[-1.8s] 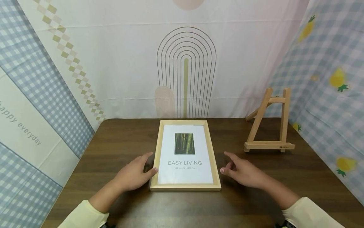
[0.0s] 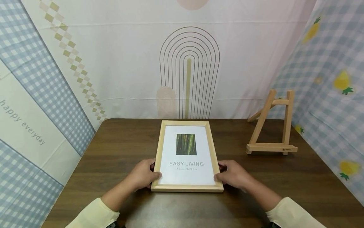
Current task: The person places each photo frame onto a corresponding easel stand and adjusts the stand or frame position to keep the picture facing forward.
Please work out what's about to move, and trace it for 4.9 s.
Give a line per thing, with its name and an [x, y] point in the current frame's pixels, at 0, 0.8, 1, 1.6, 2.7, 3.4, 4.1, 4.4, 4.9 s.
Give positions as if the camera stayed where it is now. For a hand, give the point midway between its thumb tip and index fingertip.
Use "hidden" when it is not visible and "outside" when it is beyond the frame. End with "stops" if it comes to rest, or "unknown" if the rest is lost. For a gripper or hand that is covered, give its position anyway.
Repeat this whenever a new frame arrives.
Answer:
light wooden photo frame: [187, 154] [188, 154] [189, 154] [189, 154] [189, 154] [191, 145] [192, 140] [191, 139] [192, 137]
left hand: [163, 168] [159, 163] [160, 163] [160, 163] [160, 164] [161, 160] [163, 156] stops
right hand: [215, 171] [221, 165] [222, 165] [222, 164] [222, 163] [224, 159] [225, 156] stops

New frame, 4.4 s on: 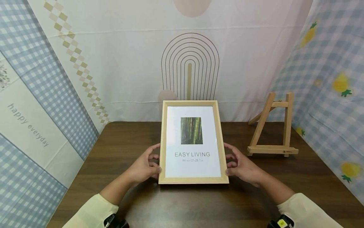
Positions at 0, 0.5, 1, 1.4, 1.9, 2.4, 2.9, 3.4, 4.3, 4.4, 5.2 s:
light wooden photo frame: [192, 141] [193, 139] [193, 135] [193, 133] [193, 131] [193, 129] [194, 126] [195, 124] [196, 122] [196, 122] [199, 120]
left hand: [163, 156] [163, 155] [163, 152] [164, 150] [164, 149] [164, 148] [164, 146] [165, 145] [165, 143] [165, 143] [167, 141]
right hand: [225, 157] [225, 155] [225, 153] [226, 151] [227, 150] [227, 149] [228, 146] [229, 145] [230, 143] [230, 143] [234, 141]

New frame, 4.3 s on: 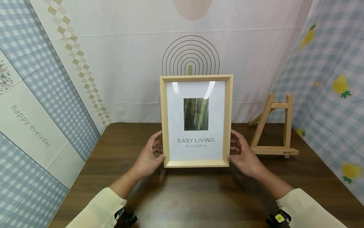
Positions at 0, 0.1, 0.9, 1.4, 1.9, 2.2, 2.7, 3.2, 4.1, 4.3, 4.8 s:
light wooden photo frame: [196, 123] [196, 123] [199, 121] [202, 119] [205, 118] [206, 117] [208, 116] [210, 115] [214, 113] [215, 112] [217, 111]
left hand: [165, 144] [165, 144] [168, 142] [170, 141] [173, 139] [174, 139] [176, 138] [178, 136] [182, 134] [182, 133] [184, 133]
right hand: [230, 143] [230, 143] [234, 141] [236, 140] [239, 139] [240, 138] [241, 137] [243, 136] [246, 134] [248, 134] [251, 133]

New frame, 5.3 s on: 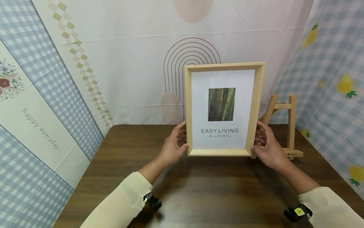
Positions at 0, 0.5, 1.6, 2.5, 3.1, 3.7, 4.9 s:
light wooden photo frame: [221, 112] [223, 112] [227, 111] [232, 111] [234, 110] [234, 111] [238, 109]
left hand: [189, 134] [191, 133] [195, 132] [199, 131] [201, 131] [201, 130] [205, 129]
right hand: [256, 133] [258, 133] [262, 132] [265, 132] [268, 132] [268, 132] [273, 131]

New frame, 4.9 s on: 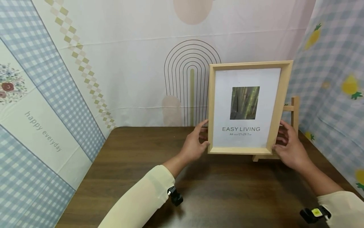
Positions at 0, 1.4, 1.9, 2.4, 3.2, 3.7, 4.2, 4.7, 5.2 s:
light wooden photo frame: [243, 111] [250, 110] [253, 110] [255, 110] [257, 111] [257, 111] [260, 110] [262, 111] [264, 111]
left hand: [210, 131] [216, 130] [218, 130] [221, 130] [222, 131] [222, 131] [225, 130] [227, 131] [229, 130]
right hand: [278, 132] [285, 132] [287, 132] [289, 131] [292, 132] [292, 132] [295, 133] [297, 133] [298, 133]

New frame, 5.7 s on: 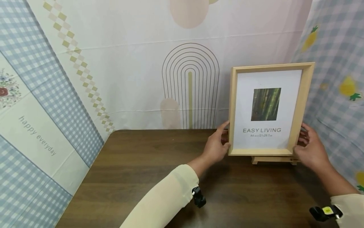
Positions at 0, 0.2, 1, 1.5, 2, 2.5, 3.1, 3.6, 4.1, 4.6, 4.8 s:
light wooden photo frame: [264, 112] [265, 112] [267, 112] [271, 113] [273, 113] [275, 114] [277, 114] [278, 114] [275, 114] stops
left hand: [231, 132] [231, 132] [233, 132] [234, 134] [237, 136] [239, 136] [240, 136] [242, 137] [241, 138] [242, 141] [242, 141]
right hand: [300, 133] [300, 133] [302, 134] [307, 134] [308, 135] [310, 135] [310, 134] [308, 136] [308, 136] [303, 143] [303, 142]

